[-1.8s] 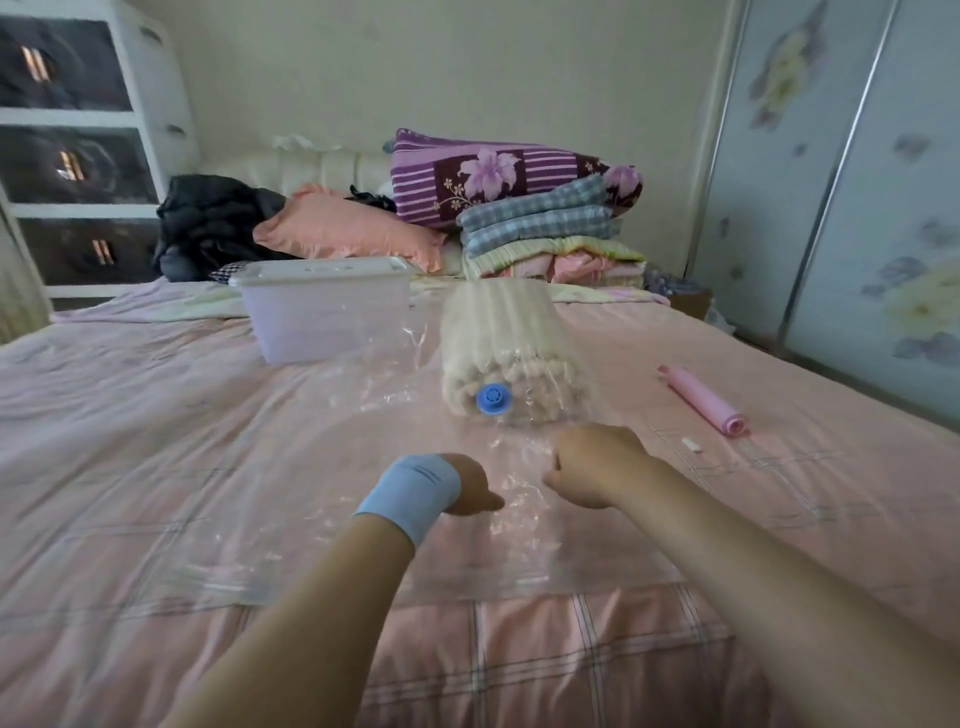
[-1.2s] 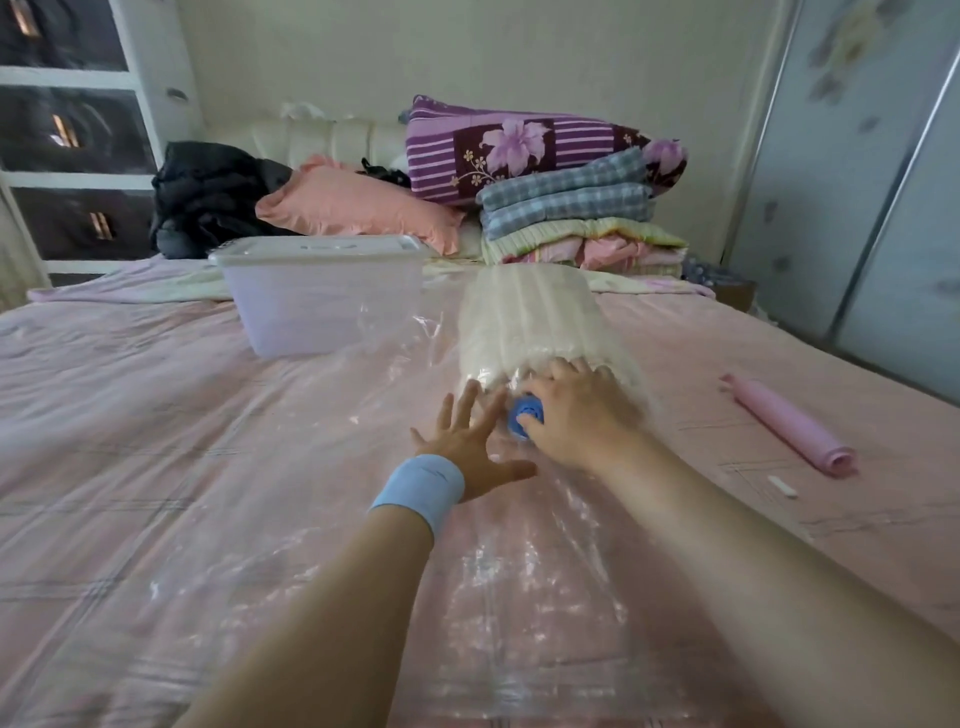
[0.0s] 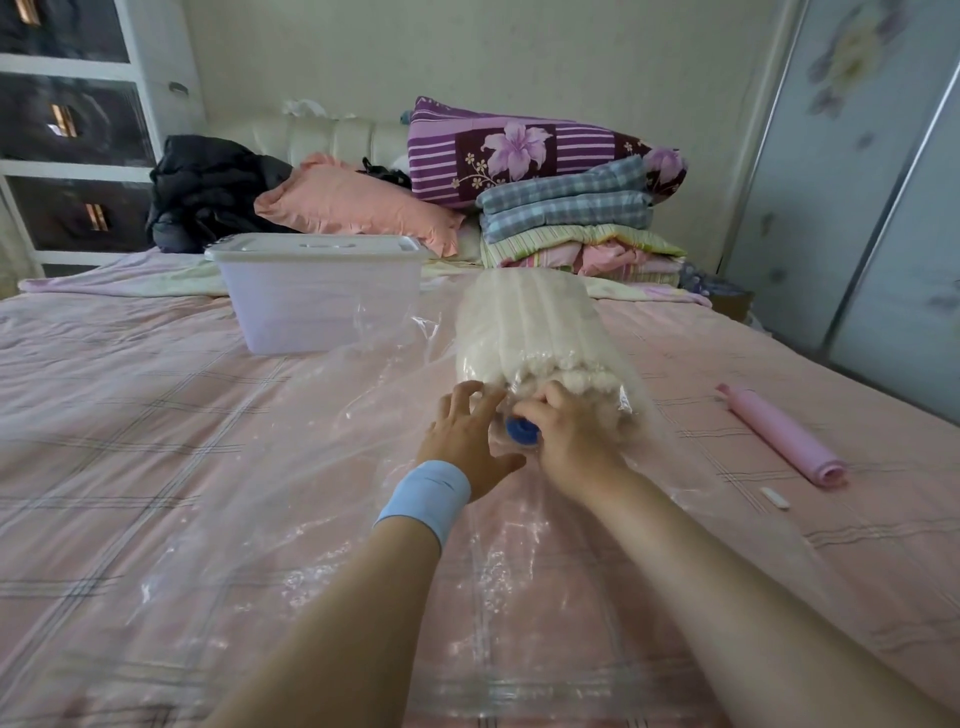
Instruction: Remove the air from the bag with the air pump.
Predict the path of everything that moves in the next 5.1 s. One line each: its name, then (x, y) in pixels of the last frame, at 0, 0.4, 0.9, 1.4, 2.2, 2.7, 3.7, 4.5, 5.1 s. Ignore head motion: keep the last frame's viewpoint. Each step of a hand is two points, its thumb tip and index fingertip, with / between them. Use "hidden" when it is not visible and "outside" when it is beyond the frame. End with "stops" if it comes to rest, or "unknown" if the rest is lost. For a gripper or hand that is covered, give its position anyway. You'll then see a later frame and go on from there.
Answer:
pink hand air pump: (782, 435) (782, 435) (782, 435) (782, 435) (782, 435) (782, 435) (787, 412) (693, 356) (624, 348)
blue valve cap: (522, 428) (523, 420) (529, 413) (532, 413) (541, 399) (780, 479) (812, 540) stops
left hand: (523, 455)/(507, 387) (517, 428)/(510, 387) (518, 422)/(522, 400) (511, 416)/(521, 401) (534, 396)/(534, 388) (766, 457)/(765, 443) (817, 433)/(787, 410) (633, 399)/(625, 359) (497, 423)/(489, 409)
right hand: (529, 445)/(514, 415) (535, 438)/(509, 399) (528, 426)/(538, 396) (522, 421)/(534, 387) (542, 410)/(537, 375) (772, 488)/(772, 484) (842, 462)/(789, 435) (636, 372)/(623, 376) (554, 382)/(577, 363)

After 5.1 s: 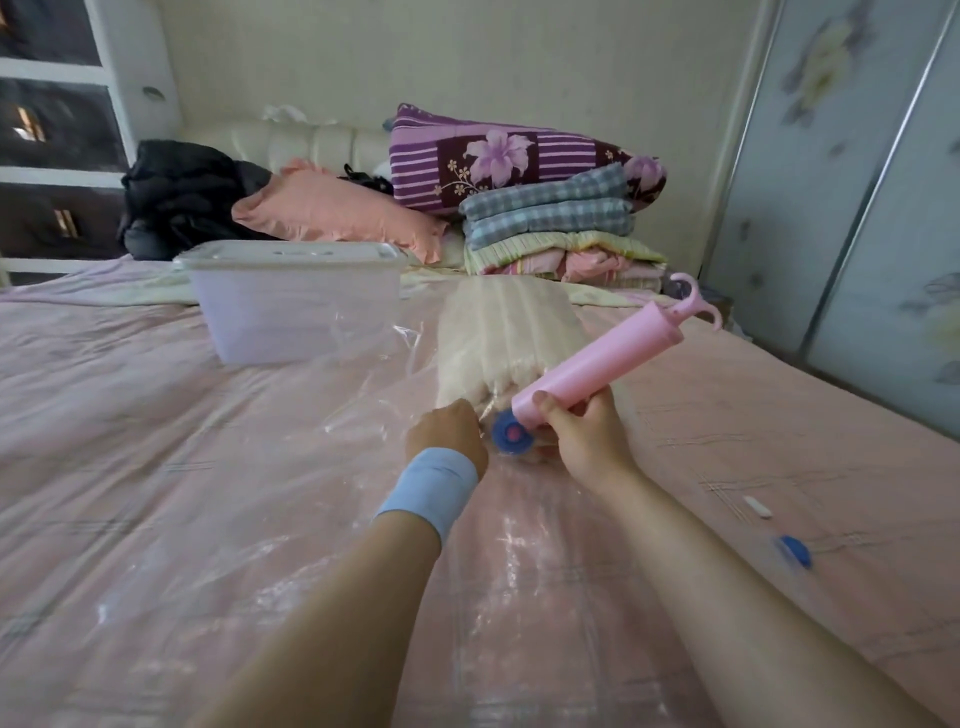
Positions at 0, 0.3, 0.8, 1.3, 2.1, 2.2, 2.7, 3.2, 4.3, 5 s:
pink hand air pump: (605, 357) (603, 366) (638, 354) (634, 380) (621, 369) (622, 375) (630, 387) (617, 357) (607, 340) (604, 343)
clear vacuum bag with cream knitwear: (462, 480) (465, 481) (468, 478) (476, 466) (469, 468) (471, 466) (471, 469) (470, 466) (474, 465) (477, 471)
left hand: (477, 436)/(469, 421) (487, 431)/(481, 433) (526, 442)/(481, 396) (487, 438)/(490, 407) (502, 415)/(501, 404) (502, 412)/(502, 402) (500, 403)/(506, 396) (500, 401)/(504, 394) (501, 405)/(514, 401) (515, 404)/(514, 393)
right hand: (532, 394)/(557, 373) (531, 402)/(558, 384) (569, 381)/(598, 380) (579, 377)/(567, 391) (547, 397)/(566, 378) (546, 403)/(558, 383) (539, 407)/(548, 389) (532, 407)/(548, 353) (538, 387)/(568, 354) (544, 391)/(579, 349)

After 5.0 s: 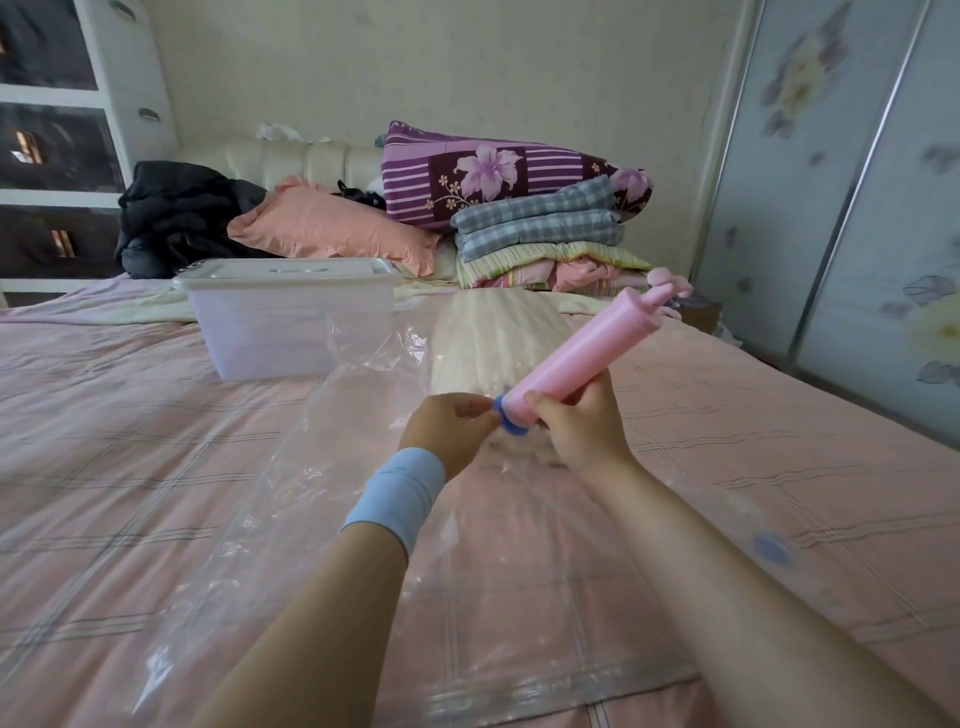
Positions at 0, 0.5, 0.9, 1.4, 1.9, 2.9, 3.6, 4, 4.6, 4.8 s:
pink hand air pump: (586, 353) (486, 386) (508, 394) (552, 386) (540, 379) (567, 393) (564, 392) (558, 386) (569, 376) (579, 383)
clear vacuum bag with cream knitwear: (468, 477) (483, 491) stops
left hand: (502, 413)/(502, 402) (485, 519)/(437, 427) (533, 394)/(502, 354) (580, 405)/(559, 371) (562, 404)/(561, 388) (586, 431)/(572, 396) (594, 418)/(584, 380) (591, 404)/(584, 386) (594, 408)/(579, 365) (598, 418)/(582, 369)
right hand: (529, 399)/(562, 358) (499, 437)/(499, 402) (575, 478)/(577, 417) (651, 576)/(656, 532) (552, 353)/(535, 336) (620, 318)/(589, 280) (600, 366)/(554, 351) (583, 363)/(547, 339) (613, 298)/(577, 271) (686, 240)/(649, 211)

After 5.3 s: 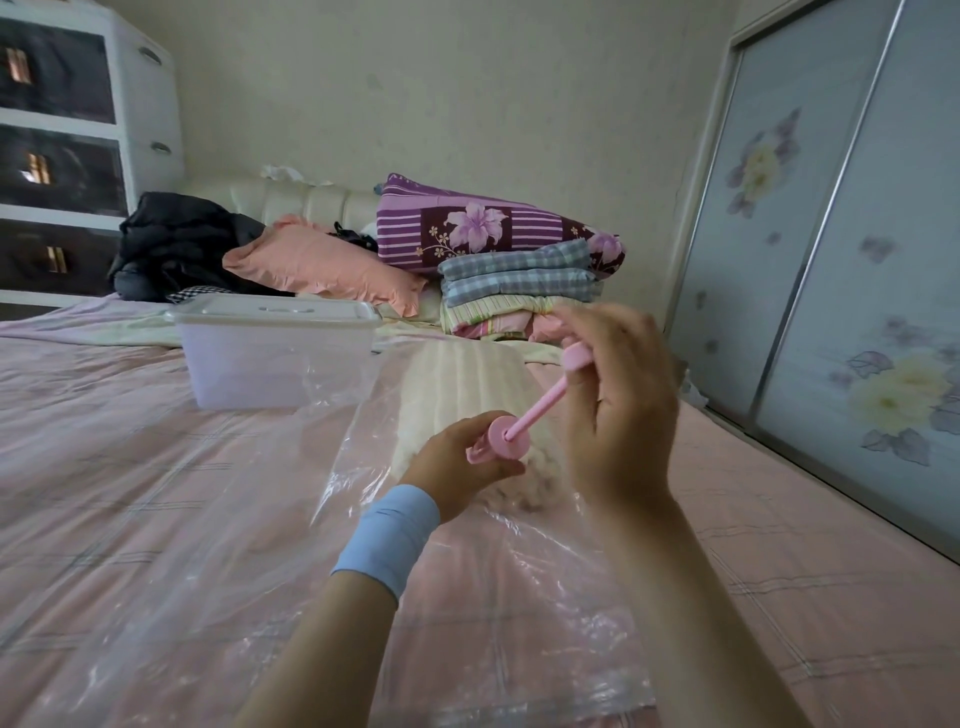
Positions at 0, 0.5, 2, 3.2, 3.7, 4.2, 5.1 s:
pink hand air pump: (507, 438) (503, 439) (500, 441) (449, 431) (424, 431) (414, 439) (446, 430)
left hand: (528, 468)/(523, 420) (526, 467)/(519, 424) (521, 472)/(516, 428) (451, 403)/(463, 380) (387, 354)/(403, 333) (331, 331)/(344, 303) (398, 302)/(421, 288)
right hand: (585, 337)/(567, 311) (577, 343)/(552, 316) (572, 339)/(551, 315) (430, 446)/(438, 405) (405, 451)/(420, 411) (397, 462)/(412, 421) (437, 446)/(437, 416)

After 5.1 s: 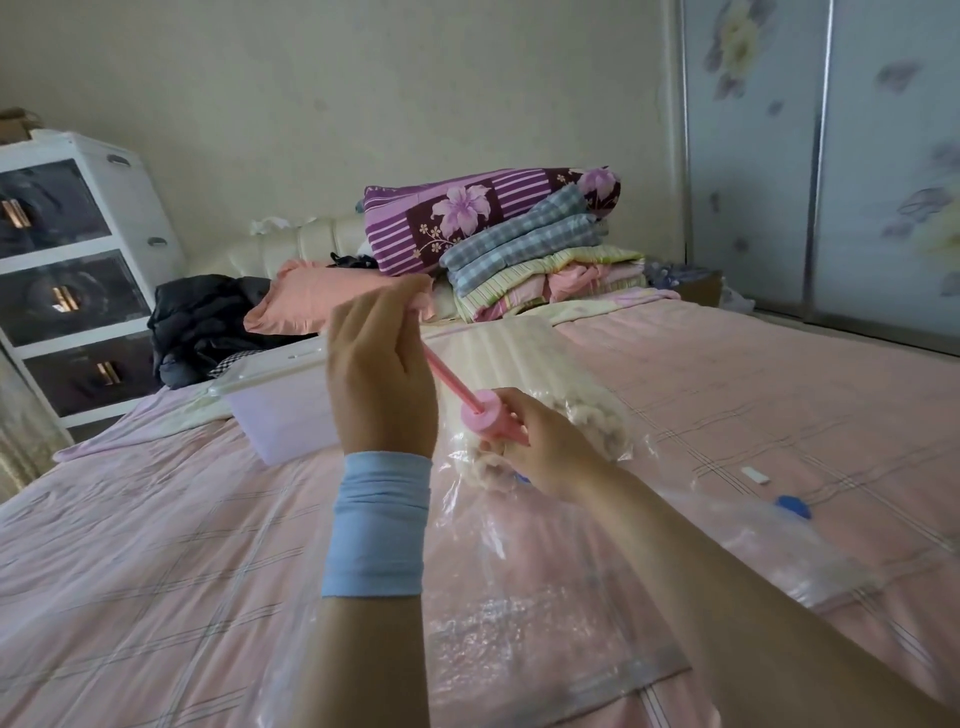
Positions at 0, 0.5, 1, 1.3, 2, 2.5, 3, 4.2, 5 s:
left hand: (400, 309)/(417, 289) (422, 327)/(431, 310) (397, 319)/(416, 308) (437, 355)/(445, 346) (400, 325)/(410, 305) (408, 311)/(411, 292) (398, 321)/(408, 299) (472, 403)/(490, 404) (425, 333)/(440, 318)

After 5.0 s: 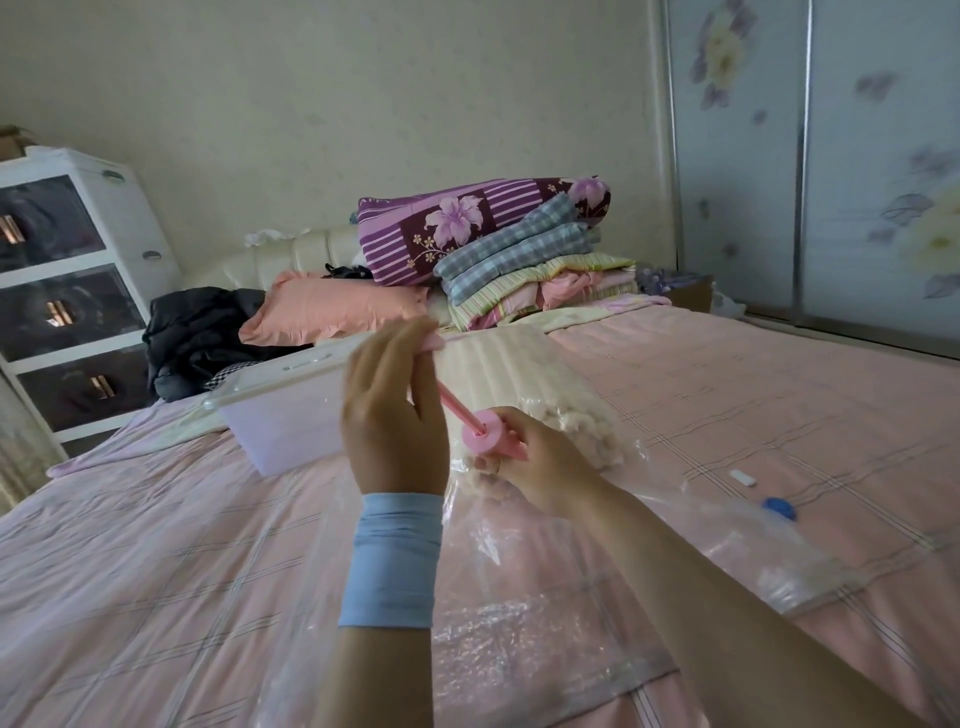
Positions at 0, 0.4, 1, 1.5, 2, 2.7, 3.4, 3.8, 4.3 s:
pink hand air pump: (490, 435) (491, 431) (487, 434) (491, 432) (513, 430) (538, 410) (535, 420) (537, 420) (544, 416)
left hand: (415, 345)/(429, 331) (422, 335)/(430, 320) (393, 321)/(405, 307) (418, 317)/(428, 300) (443, 411)/(450, 365) (563, 431)/(548, 390) (560, 440)/(552, 408) (557, 444)/(549, 403) (560, 439)/(552, 399)
right hand: (477, 455)/(476, 425) (472, 452)/(477, 420) (475, 454)/(477, 423) (480, 451)/(480, 421) (496, 437)/(486, 404) (572, 297)/(556, 297) (544, 385)/(520, 370) (551, 351)/(526, 327) (560, 339)/(538, 318)

